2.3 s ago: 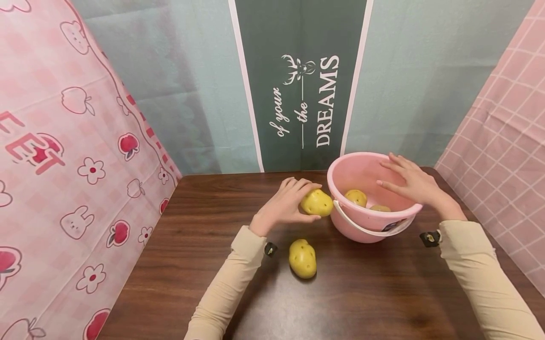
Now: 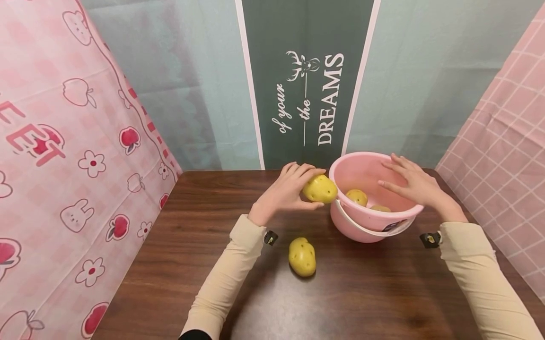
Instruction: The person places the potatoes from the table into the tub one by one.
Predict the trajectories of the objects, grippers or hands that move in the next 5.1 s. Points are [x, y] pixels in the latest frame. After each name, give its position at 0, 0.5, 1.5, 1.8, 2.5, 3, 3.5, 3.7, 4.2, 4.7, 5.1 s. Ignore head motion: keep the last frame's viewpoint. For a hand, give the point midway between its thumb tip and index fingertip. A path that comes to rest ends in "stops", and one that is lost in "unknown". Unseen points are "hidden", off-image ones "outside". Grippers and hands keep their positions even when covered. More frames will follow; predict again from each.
yellow potato: [320, 189] [324, 187] [332, 185] [334, 185] [338, 182] [341, 180] [346, 179] [347, 179] [350, 179] [353, 181] [355, 181]
left hand: [330, 190] [334, 188] [342, 185] [344, 185] [348, 181] [352, 180] [356, 179] [357, 179] [360, 180] [364, 181] [365, 181]

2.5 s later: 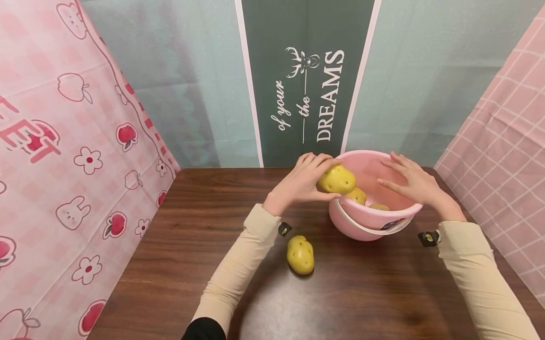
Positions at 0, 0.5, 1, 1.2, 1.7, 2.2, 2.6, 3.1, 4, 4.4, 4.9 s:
yellow potato: [337, 180] [340, 178] [345, 178] [347, 178] [350, 178] [353, 180] [355, 180] [346, 192] stops
left hand: [348, 180] [352, 178] [356, 178] [357, 178] [360, 179] [364, 180] [365, 180] [361, 179] [349, 185] [348, 187] [343, 189]

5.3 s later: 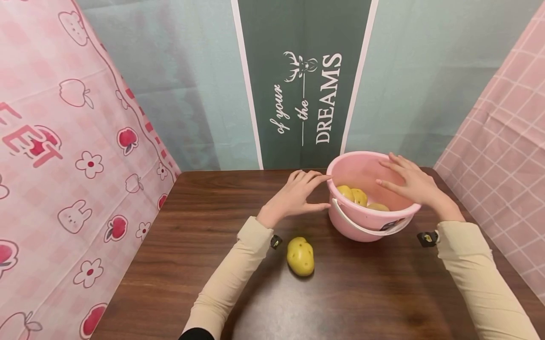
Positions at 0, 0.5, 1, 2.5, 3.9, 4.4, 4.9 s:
left hand: [337, 193] [331, 196] [326, 200] [316, 218] [318, 233] [320, 240] [321, 245]

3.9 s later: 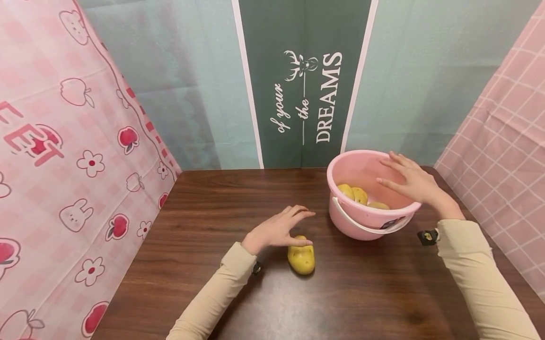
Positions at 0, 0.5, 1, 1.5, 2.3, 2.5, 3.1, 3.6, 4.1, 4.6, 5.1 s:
left hand: [319, 231] [320, 238] [322, 243] [323, 248] [323, 256] [323, 257] [324, 261] [321, 267] [320, 267] [321, 266] [323, 259]

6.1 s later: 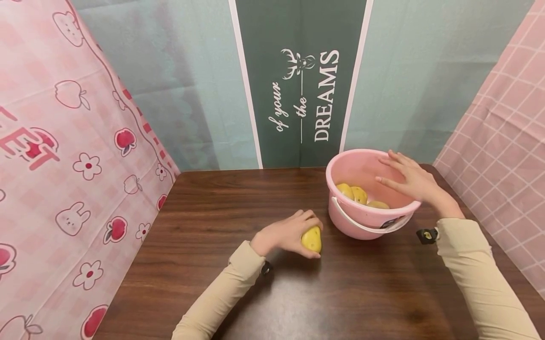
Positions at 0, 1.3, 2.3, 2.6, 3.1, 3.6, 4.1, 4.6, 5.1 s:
yellow potato: [310, 239] [311, 225] [314, 211] [317, 206] [320, 199] [322, 193] [324, 190] [330, 185] [337, 182]
left hand: [325, 247] [328, 232] [332, 217] [335, 212] [338, 205] [341, 199] [343, 194] [349, 188] [356, 185]

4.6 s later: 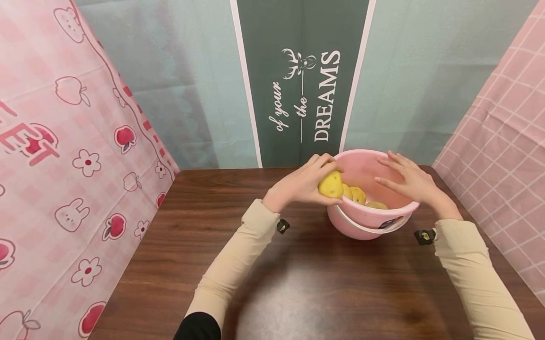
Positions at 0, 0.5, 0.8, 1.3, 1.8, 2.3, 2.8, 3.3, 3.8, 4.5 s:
yellow potato: [330, 185] [336, 182] [338, 180] [342, 178] [350, 177] [352, 178] [352, 180] [354, 182] [370, 203] [370, 203]
left hand: [349, 188] [356, 185] [358, 184] [363, 181] [371, 178] [372, 180] [373, 182] [374, 184] [364, 182] [365, 182]

